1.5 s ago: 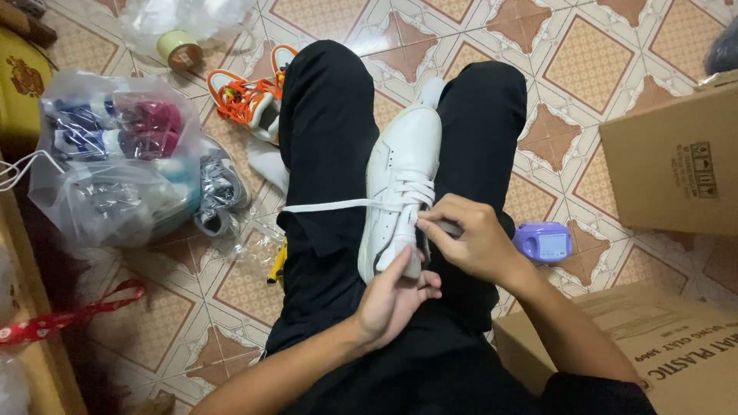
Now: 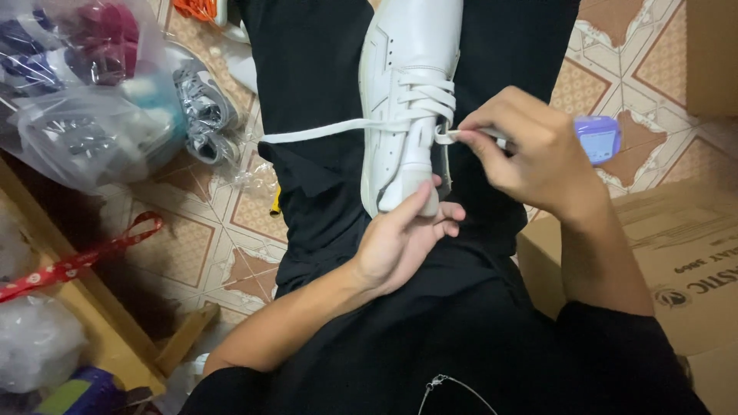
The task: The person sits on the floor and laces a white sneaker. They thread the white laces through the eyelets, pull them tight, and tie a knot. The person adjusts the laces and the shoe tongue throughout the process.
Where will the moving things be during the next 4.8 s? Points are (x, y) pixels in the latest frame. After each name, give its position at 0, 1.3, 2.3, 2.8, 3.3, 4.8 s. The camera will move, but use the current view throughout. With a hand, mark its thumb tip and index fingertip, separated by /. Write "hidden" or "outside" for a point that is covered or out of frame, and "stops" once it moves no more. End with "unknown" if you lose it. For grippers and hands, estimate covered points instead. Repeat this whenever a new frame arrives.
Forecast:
white sneaker: (409, 110) (407, 114) (414, 139) (417, 140) (421, 140) (411, 153)
white shoelace: (413, 110) (400, 96) (431, 124) (429, 130) (431, 124) hidden
left hand: (423, 184)/(447, 179) (395, 238)/(386, 235) (402, 145)/(414, 144) (397, 128)/(406, 150) (418, 129)/(411, 143) (387, 109)/(393, 98)
right hand: (464, 126)/(464, 129) (410, 177)/(410, 134) (461, 227)/(447, 191) (448, 236)/(432, 204) (436, 220)/(442, 186) (413, 121)/(417, 119)

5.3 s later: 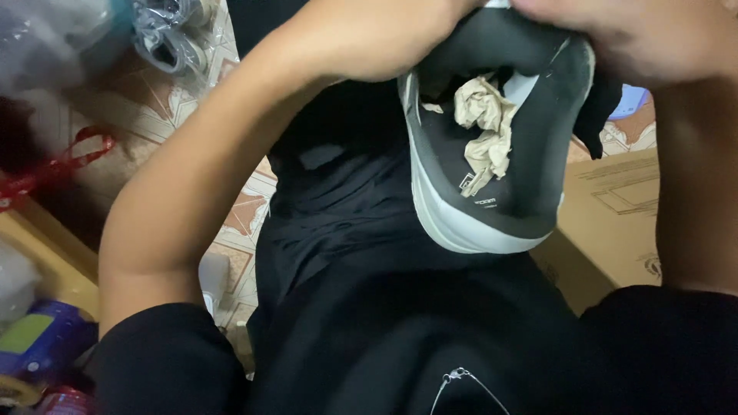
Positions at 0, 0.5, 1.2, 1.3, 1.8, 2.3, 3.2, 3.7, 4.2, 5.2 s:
white sneaker: (490, 110) (483, 111) (470, 102) (465, 96) (466, 94) (475, 95) (468, 96) (465, 94) (475, 96) (464, 104)
white shoelace: hidden hidden (463, 69) (459, 63) (456, 60) (465, 60) (463, 63) (451, 64) (470, 48) (463, 48)
right hand: (546, 14)/(513, 30) (523, 85)/(527, 44) (492, 184)/(505, 143) (509, 190)/(500, 140) (513, 79)/(516, 63) (511, 111)/(509, 112) (504, 109)/(523, 116) (490, 101)/(515, 103) (494, 78)/(497, 90) (487, 92)/(481, 87)

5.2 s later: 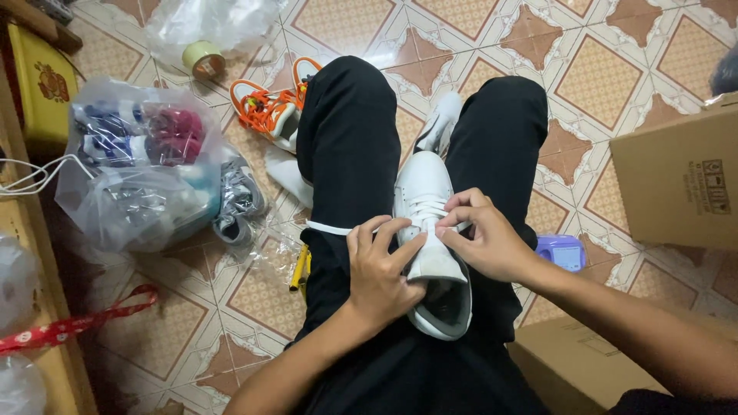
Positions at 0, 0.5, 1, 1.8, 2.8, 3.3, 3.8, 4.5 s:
white sneaker: (430, 242) (433, 247) (435, 247) (443, 248) (441, 228) (441, 225) (458, 222) (458, 222)
white shoelace: (424, 214) (424, 215) (425, 211) (426, 210) (415, 220) (406, 227) (361, 231) (420, 219)
left hand: (418, 270)/(424, 239) (414, 269)/(421, 234) (419, 235)/(416, 233) (418, 235)/(413, 232) (281, 224)/(288, 221) (211, 249)/(216, 253) (268, 225)/(261, 235) (402, 223)/(393, 224)
right hand: (441, 235)/(438, 234) (440, 230)/(436, 227) (434, 231)/(431, 227) (433, 232)/(438, 237) (446, 246)/(448, 215) (441, 243)/(437, 218) (389, 236)/(393, 247) (360, 345)/(375, 343)

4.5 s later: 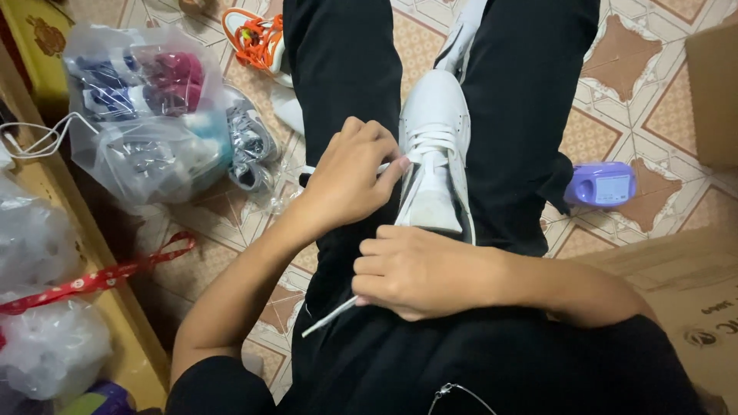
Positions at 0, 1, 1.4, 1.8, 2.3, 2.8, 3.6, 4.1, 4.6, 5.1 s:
white sneaker: (435, 161) (435, 161) (435, 161) (435, 161) (435, 161) (435, 161) (435, 161) (448, 160) (451, 162) (454, 156)
white shoelace: (422, 156) (422, 158) (424, 157) (434, 154) (509, 286) (465, 157) (428, 175) (439, 162) (456, 165) (453, 143)
left hand: (404, 162)/(396, 163) (378, 175)/(397, 142) (364, 191)/(398, 166) (396, 235)/(437, 213) (555, 107)/(584, 101) (441, 101)/(478, 92) (450, 153)/(452, 45) (390, 176)/(357, 26) (425, 139)/(437, 148) (449, 173)/(437, 183)
right hand: (354, 296)/(373, 293) (352, 315)/(374, 309) (408, 356)/(439, 343) (433, 394)/(439, 380) (529, 293)/(518, 283) (483, 202)/(490, 209) (426, 282)/(414, 275) (456, 247)/(461, 184) (479, 208)/(467, 175) (468, 205)/(465, 185)

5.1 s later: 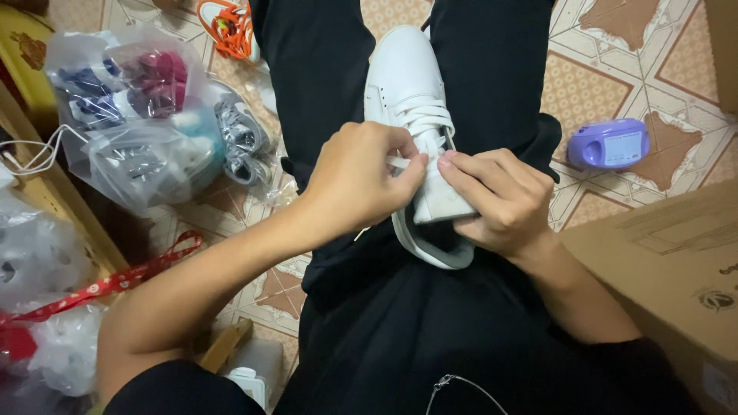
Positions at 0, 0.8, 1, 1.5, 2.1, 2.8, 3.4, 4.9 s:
white shoelace: (424, 124) (429, 119) (429, 118) (428, 118) (428, 116) (430, 114) (436, 112) (362, 242)
left hand: (422, 158)/(413, 168) (415, 143)/(414, 152) (414, 144)/(414, 150) (417, 140)/(416, 150) (414, 143)/(410, 153) (421, 143)/(412, 158) (437, 145)/(434, 146) outside
right hand: (449, 188)/(443, 168) (446, 187)/(441, 166) (447, 187)/(439, 167) (445, 178)/(437, 168) (451, 177)/(432, 163) (448, 167)/(438, 158) (445, 173)/(431, 166) (454, 195)/(440, 177)

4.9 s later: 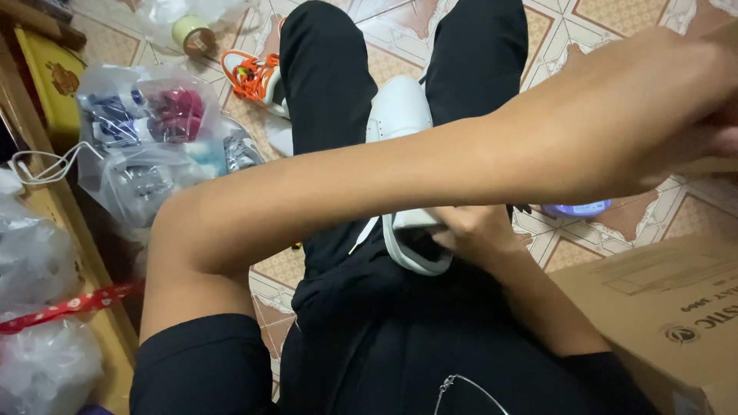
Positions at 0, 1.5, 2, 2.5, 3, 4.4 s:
white shoelace: (364, 234) (445, 154) (413, 165) (404, 173) (410, 157) (424, 145)
left hand: (713, 131)/(689, 137) (397, 193)/(388, 203) (340, 206)/(332, 219) (327, 222)/(319, 234) (276, 195)/(295, 182) (419, 135)/(416, 153)
right hand: (440, 219)/(428, 202) (587, 120)/(555, 116) (555, 131)/(547, 141) (554, 149)/(547, 156) (575, 106)/(561, 107) (444, 145)/(449, 143)

